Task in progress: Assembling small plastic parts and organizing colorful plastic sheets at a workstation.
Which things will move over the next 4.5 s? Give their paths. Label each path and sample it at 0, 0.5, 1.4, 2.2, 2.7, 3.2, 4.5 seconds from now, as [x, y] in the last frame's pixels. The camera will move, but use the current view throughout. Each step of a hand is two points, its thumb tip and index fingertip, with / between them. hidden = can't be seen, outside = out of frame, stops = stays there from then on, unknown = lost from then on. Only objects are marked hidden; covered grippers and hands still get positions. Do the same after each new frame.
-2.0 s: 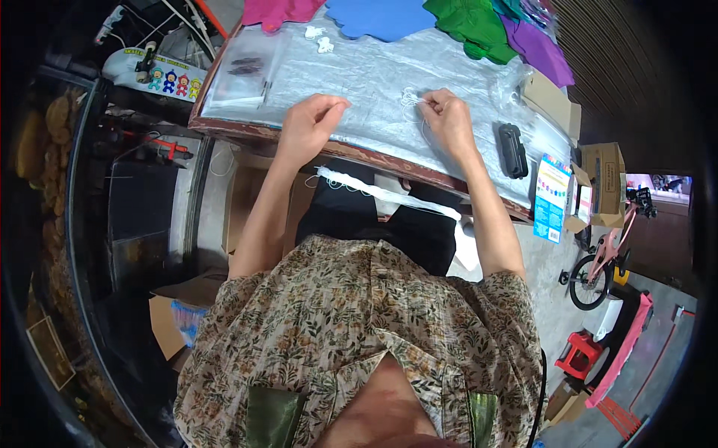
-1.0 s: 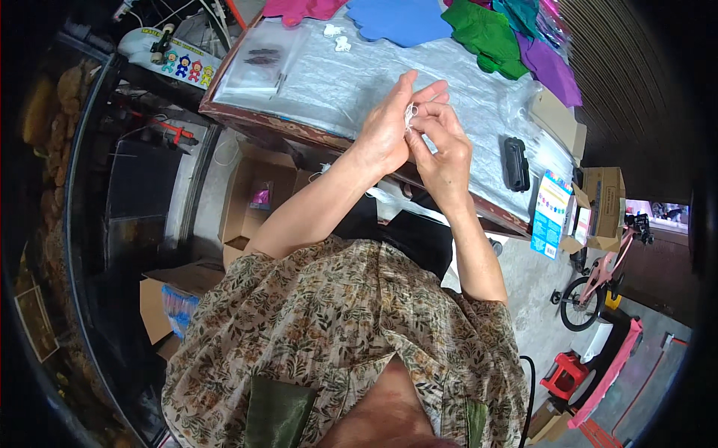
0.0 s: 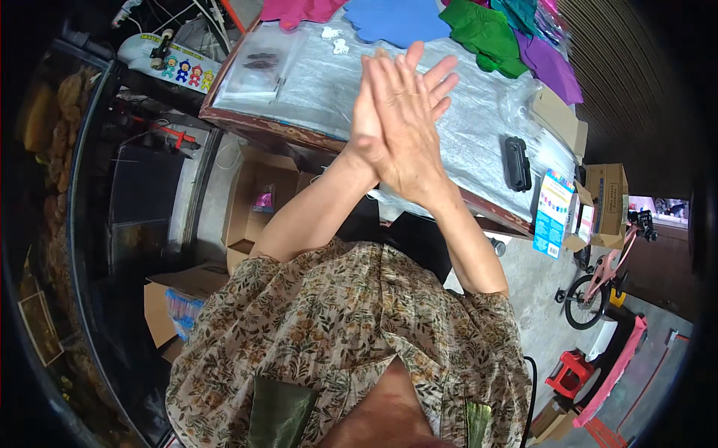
left hand: [367, 59]/[423, 53] [372, 53]/[438, 47] [399, 53]/[454, 66] [407, 59]/[448, 58] [343, 74]/[361, 70] [343, 62]/[347, 50] [401, 177]/[401, 176]
right hand: [374, 112]/[396, 50] [379, 98]/[395, 41] [401, 124]/[399, 64] [430, 61]/[438, 11] [438, 101]/[441, 77] [465, 235]/[467, 223] [466, 171]/[456, 140]

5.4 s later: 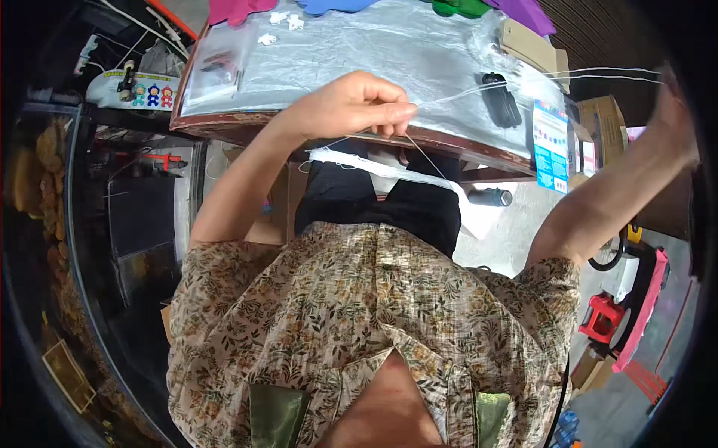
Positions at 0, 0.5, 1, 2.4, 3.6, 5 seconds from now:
white string: [527, 78] [478, 7] [582, 54] [415, 12] [391, 52] [387, 72]
left hand: [412, 101]/[411, 130] outside [391, 64]/[397, 90] outside [374, 24]/[403, 42] [348, 21]/[388, 21]

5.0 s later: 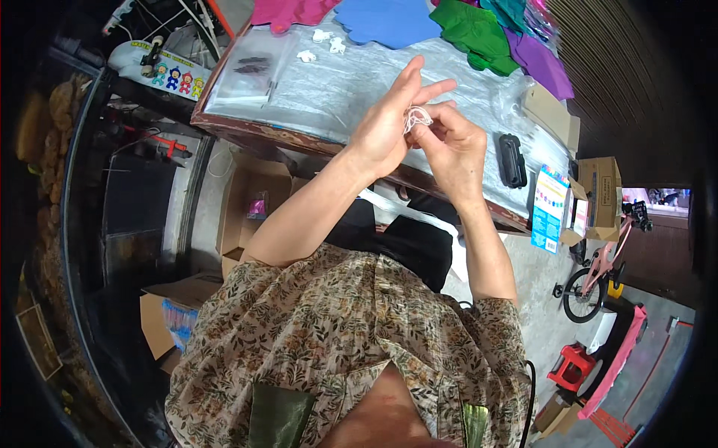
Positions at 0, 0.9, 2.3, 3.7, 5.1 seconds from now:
white string: [417, 118] hidden hidden [317, 65] [317, 65]
left hand: [399, 65]/[431, 70] [382, 67]/[433, 59] [385, 71]/[436, 64] [503, 113]/[515, 107] [512, 56]/[526, 70]
right hand: [412, 126]/[410, 115] [408, 83]/[419, 49] [387, 140]/[377, 57] [507, 121]/[509, 116] [513, 92]/[526, 79]

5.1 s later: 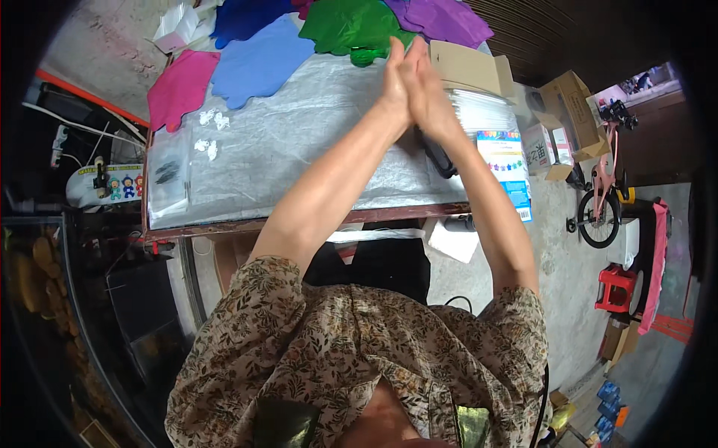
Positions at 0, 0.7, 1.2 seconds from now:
left hand: [384, 35]/[417, 37] [259, 37]/[344, 23] [347, 233]/[346, 226]
right hand: [397, 78]/[416, 50] [324, 224]/[331, 197] [429, 244]/[422, 230]

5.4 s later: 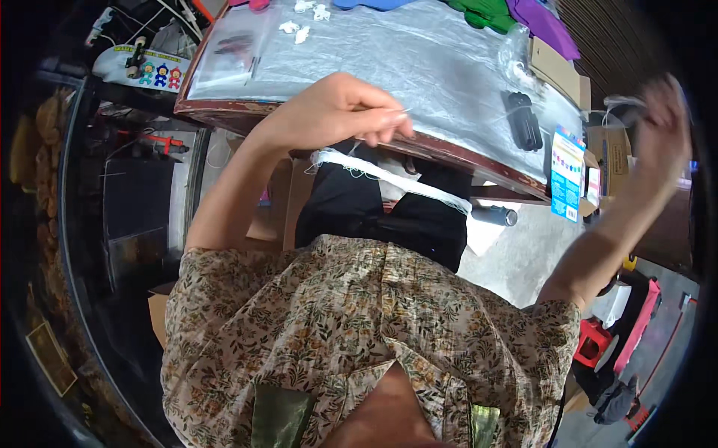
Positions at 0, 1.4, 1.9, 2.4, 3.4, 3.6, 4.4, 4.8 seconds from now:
white string: [617, 104] [424, 73] [405, 99] hidden hidden [436, 79] hidden hidden
left hand: [401, 117]/[405, 130] [398, 60]/[395, 48] [404, 50]/[427, 53] [401, 43]/[441, 58] [367, 27]/[422, 24] [361, 27]/[416, 25] [385, 29]/[446, 32] [401, 44]/[449, 45]
right hand: [652, 79]/[633, 58] [430, 79]/[430, 68] [414, 106]/[411, 94] [414, 99]/[411, 83] [406, 54]/[417, 3] [436, 40]/[466, 1] [390, 60]/outside [424, 30]/outside

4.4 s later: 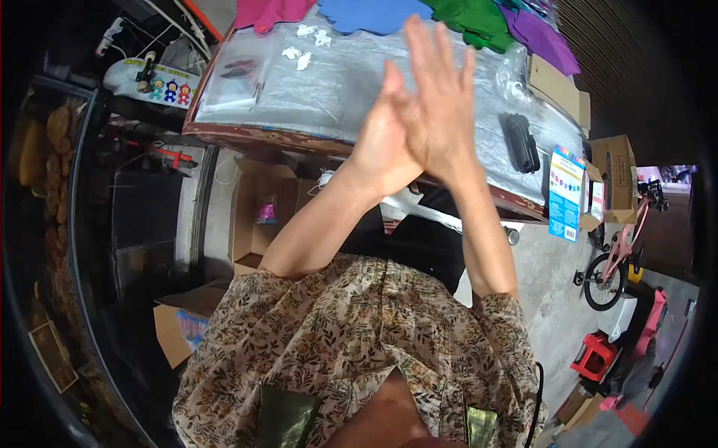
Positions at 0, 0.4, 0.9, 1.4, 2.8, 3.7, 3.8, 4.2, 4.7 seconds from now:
white string: hidden hidden hidden [385, 98] hidden [320, 29] [320, 29] [320, 29] hidden
left hand: [380, 60]/[443, 57] [395, 74]/[446, 70] [387, 70]/[427, 63] [376, 91]/[390, 84] [361, 33]/[357, 28] [550, 101]/[553, 63] [550, 98]/[553, 61] [526, 17]/[551, 32] [495, 96]/[535, 100]
right hand: [383, 93]/[398, 27] [418, 59]/[432, 14] [416, 67]/[416, 31] [380, 109]/[377, 67] [485, 149]/[486, 141] [480, 150]/[484, 142] [480, 150]/[483, 142] [549, 133]/[555, 106] [510, 76]/[508, 24]

